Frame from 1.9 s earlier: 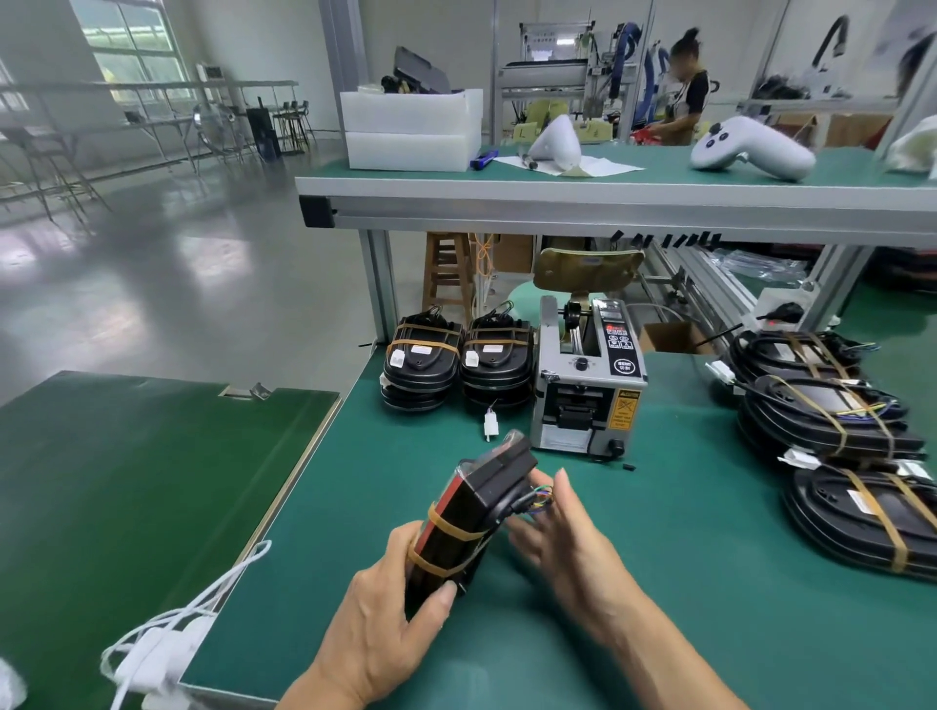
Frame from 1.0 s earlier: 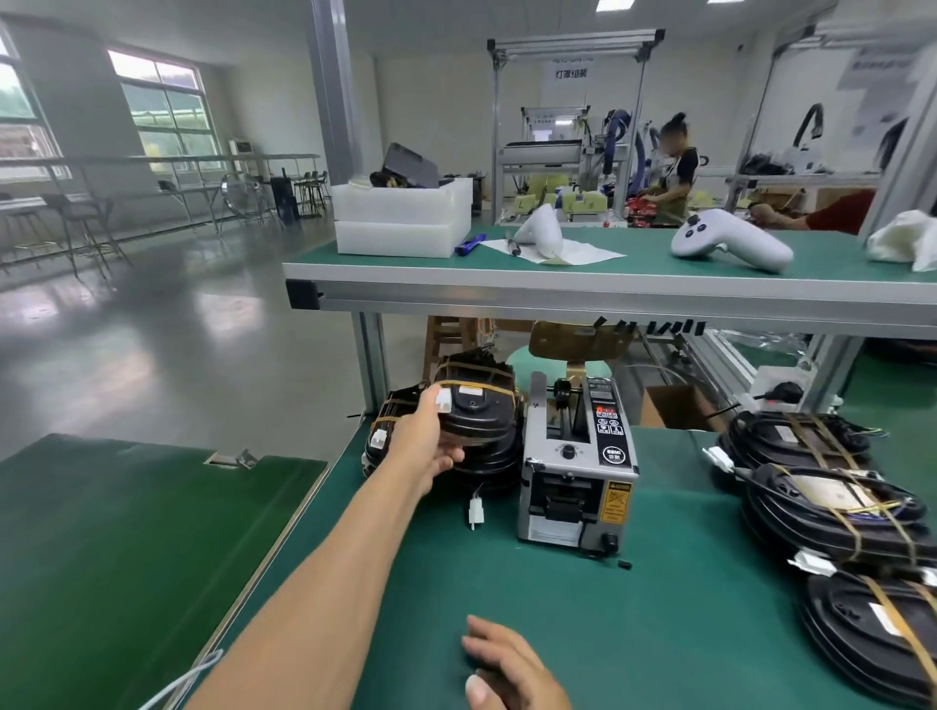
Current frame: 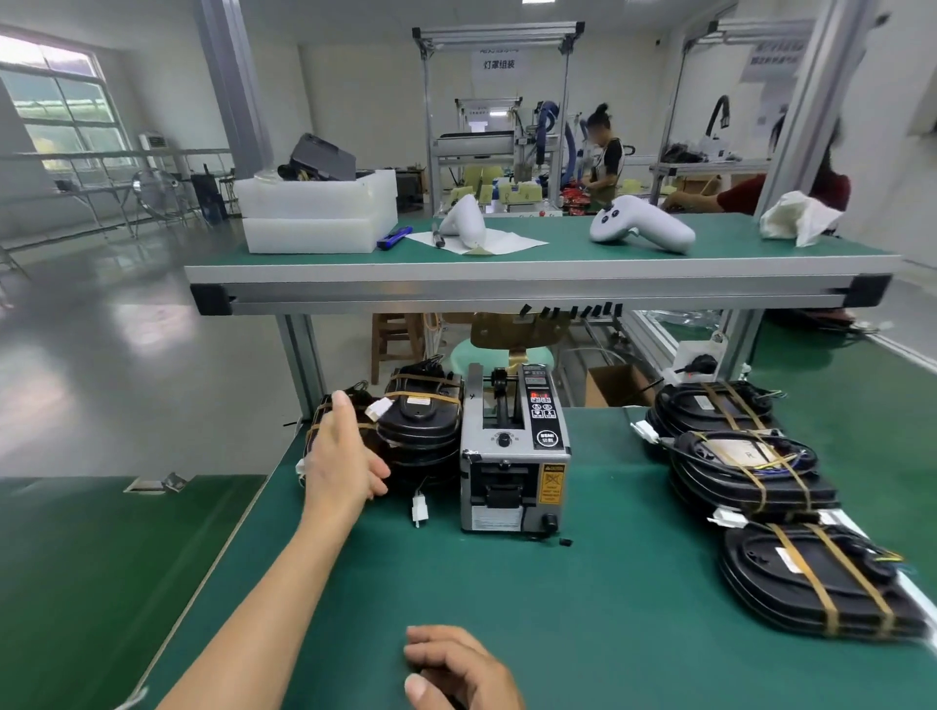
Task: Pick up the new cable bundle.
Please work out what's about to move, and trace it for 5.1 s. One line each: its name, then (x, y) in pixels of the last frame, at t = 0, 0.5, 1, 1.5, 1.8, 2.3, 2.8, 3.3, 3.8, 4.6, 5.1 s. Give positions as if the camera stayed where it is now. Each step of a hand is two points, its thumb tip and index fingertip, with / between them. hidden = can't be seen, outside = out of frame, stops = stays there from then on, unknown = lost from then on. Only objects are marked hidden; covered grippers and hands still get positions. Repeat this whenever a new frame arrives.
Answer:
black rubber-banded lamp unit with cable: (750, 463) (750, 463) (750, 463) (746, 458) (703, 452) (445, 623) (403, 665) (403, 671) (404, 673) (406, 672) (397, 676)
left hand: (338, 392)/(359, 405) (334, 598)/(345, 643) (341, 597)/(346, 634) (343, 599)/(346, 637) (342, 601)/(347, 636) (318, 595)/(351, 593) (340, 668)/(365, 626) (341, 688)/(375, 635) (346, 693)/(378, 649) outside/(371, 647) (354, 701)/(365, 650)
right hand: (395, 673)/(397, 653) (515, 584)/(518, 572) (720, 449)/(678, 475) (710, 459)/(695, 489) (726, 513)/(699, 512) (505, 614)/(492, 592) (474, 640)/(447, 594) (529, 500)/(517, 503) (517, 488)/(508, 487) (450, 544)/(451, 559) (340, 676)/outside

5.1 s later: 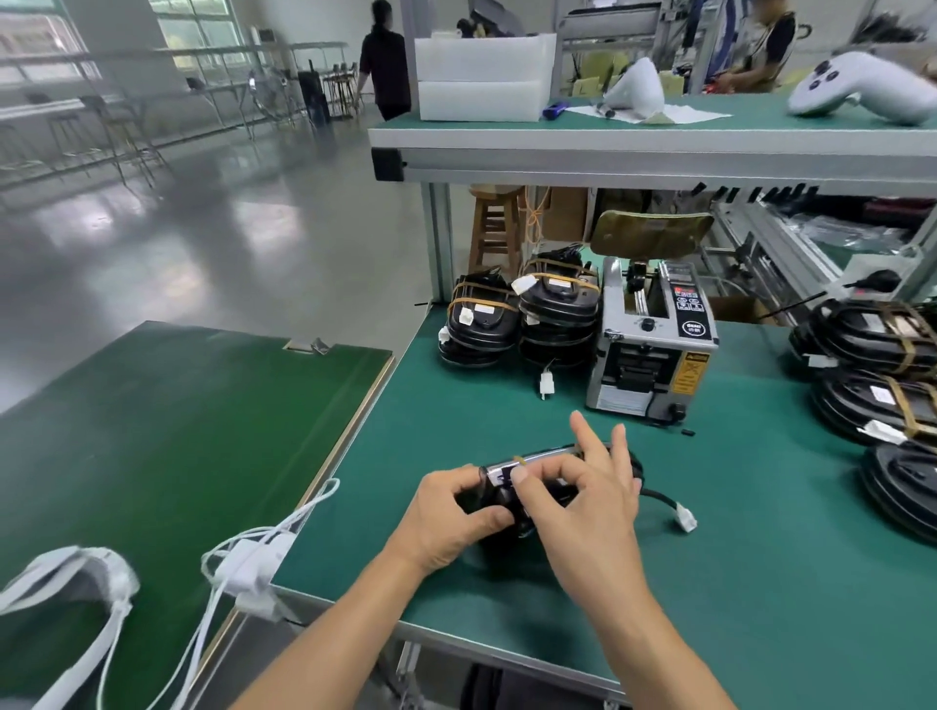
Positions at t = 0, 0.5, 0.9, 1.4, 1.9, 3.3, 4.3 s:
right hand: (512, 471)/(512, 492) (506, 476)/(509, 496) (506, 477)/(511, 498) (511, 484)/(510, 498) (509, 470)/(526, 476) (651, 365)/(647, 371) (645, 368)/(660, 379)

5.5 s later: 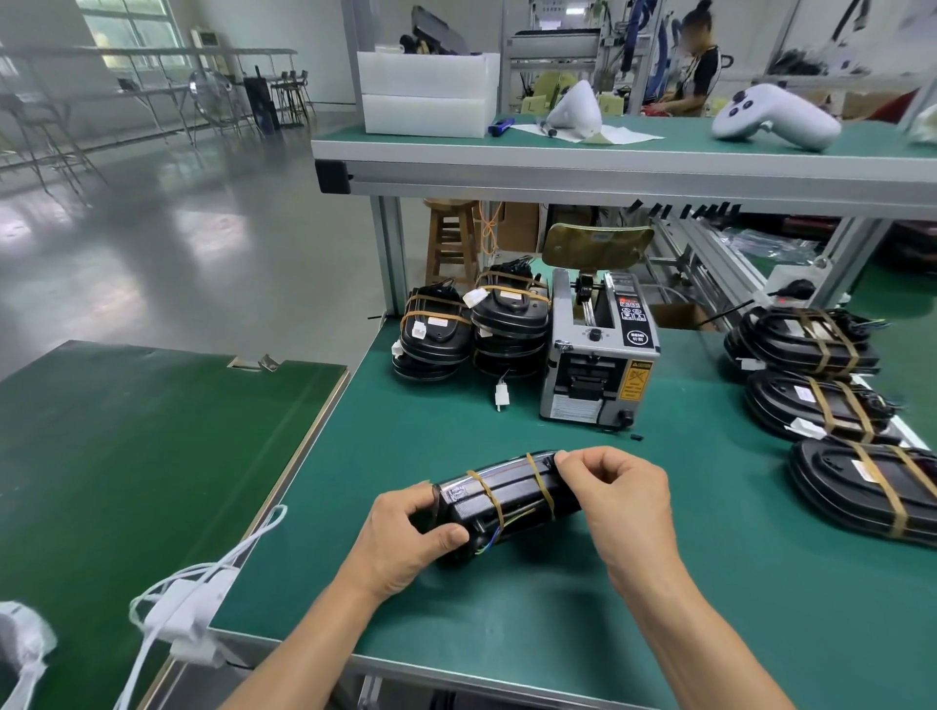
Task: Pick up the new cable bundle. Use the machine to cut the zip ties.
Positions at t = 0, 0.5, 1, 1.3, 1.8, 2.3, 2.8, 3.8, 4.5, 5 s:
black rubber-banded lamp unit with cable: (507, 501) (505, 500) (505, 498) (504, 497) (505, 497) (506, 498) (513, 499) (501, 480) (462, 476) (477, 465)
right hand: (560, 455)/(559, 467) (556, 457)/(555, 467) (557, 458)/(558, 478) (558, 457)/(560, 478) (552, 457)/(554, 443) (551, 451)/(553, 444) (577, 432)/(558, 443) (519, 470)/(528, 416) (442, 487)/(424, 429) (615, 394)/(604, 390)

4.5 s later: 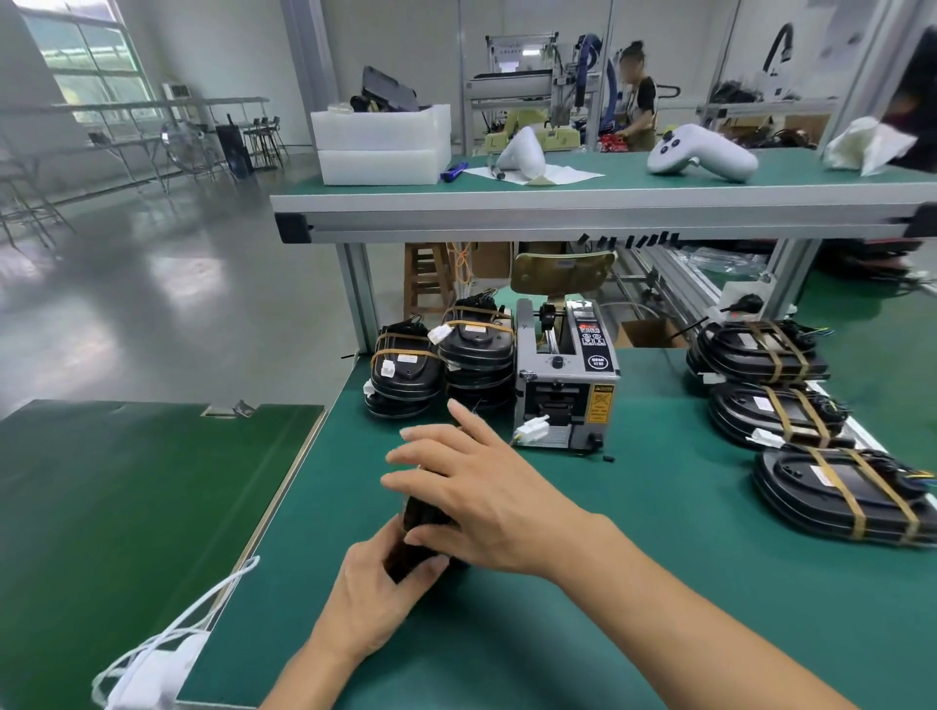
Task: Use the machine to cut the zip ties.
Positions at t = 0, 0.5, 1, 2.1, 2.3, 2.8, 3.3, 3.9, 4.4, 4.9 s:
black rubber-banded lamp unit with cable: (432, 515) (447, 502) (446, 498) (450, 506) stops
left hand: (440, 560)/(434, 533) (452, 555)/(442, 514) (451, 553)/(443, 511) (454, 557)/(448, 525) stops
right hand: (409, 529)/(389, 472) (581, 420)/(570, 415) (563, 413)/(554, 413) (505, 425)/(513, 436) (483, 444)/(485, 457) (490, 446)/(489, 458) (492, 448)/(491, 462) (493, 450)/(488, 454) (492, 455)/(488, 454) (495, 443)/(491, 444)

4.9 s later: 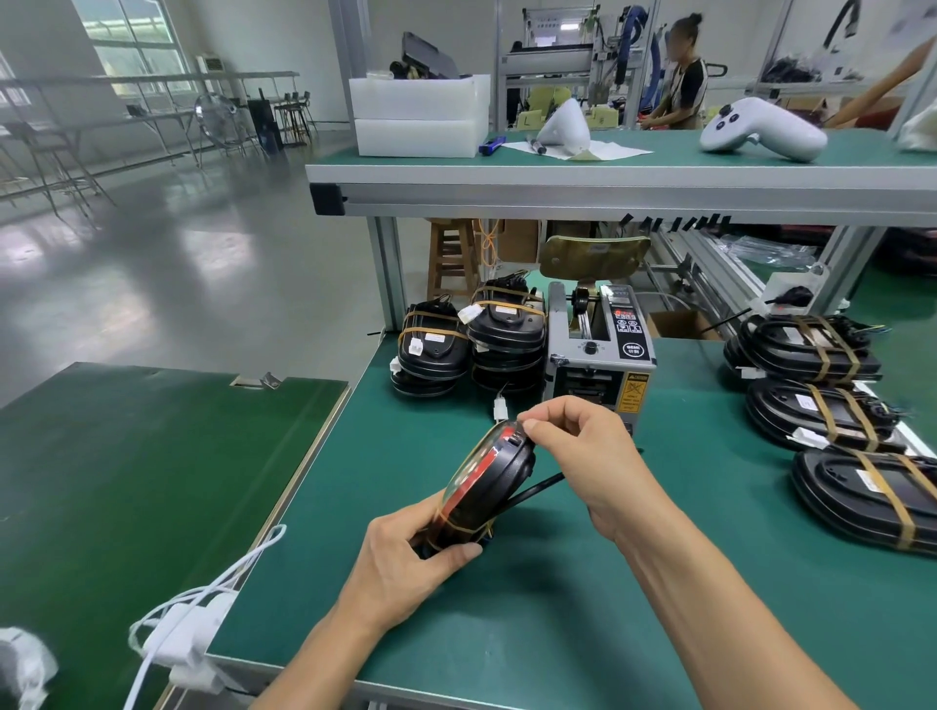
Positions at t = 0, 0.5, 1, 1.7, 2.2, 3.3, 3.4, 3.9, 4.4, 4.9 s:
left hand: (480, 542)/(476, 505) (481, 539)/(476, 507) (480, 554)/(473, 477) (466, 557)/(461, 483) (463, 541)/(447, 494) stops
right hand: (524, 426)/(521, 426) (492, 467)/(508, 405) (460, 516)/(507, 402) (607, 414)/(597, 400) (604, 397)/(590, 400) (551, 423)/(552, 439) (526, 426)/(525, 438) (479, 442)/(479, 450) (486, 441)/(492, 464) (489, 450)/(493, 465)

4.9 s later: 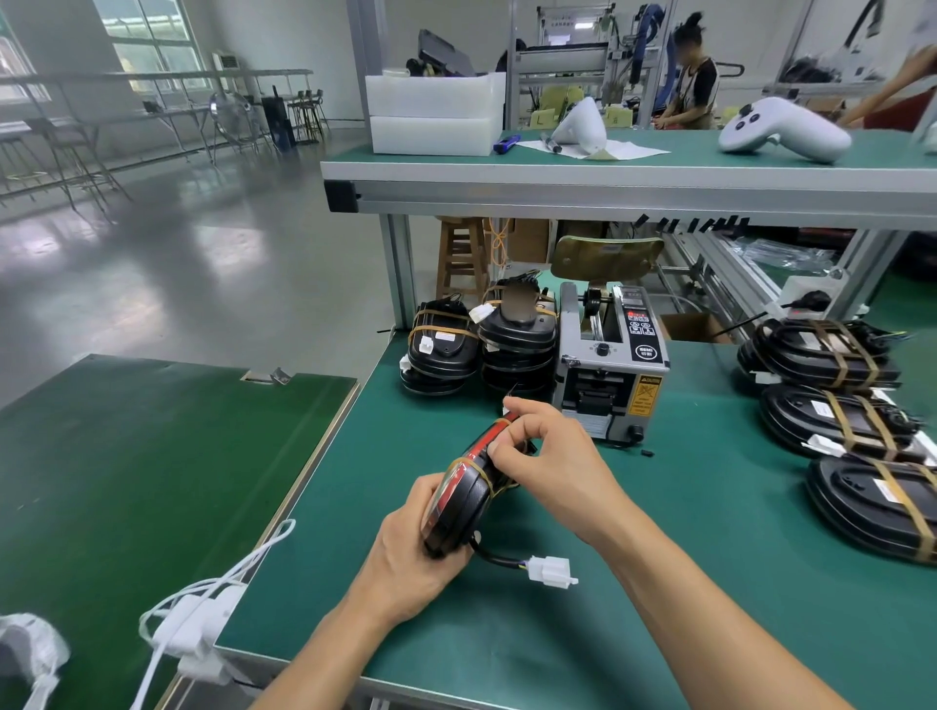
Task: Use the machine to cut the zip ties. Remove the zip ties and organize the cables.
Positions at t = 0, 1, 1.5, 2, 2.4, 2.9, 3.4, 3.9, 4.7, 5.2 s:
right hand: (499, 451)/(503, 465) (492, 444)/(496, 442) (471, 458)/(493, 427) (611, 408)/(601, 406) (606, 391)/(599, 391) (600, 391)/(597, 397) (546, 417)/(545, 424) (536, 416)/(539, 425) stops

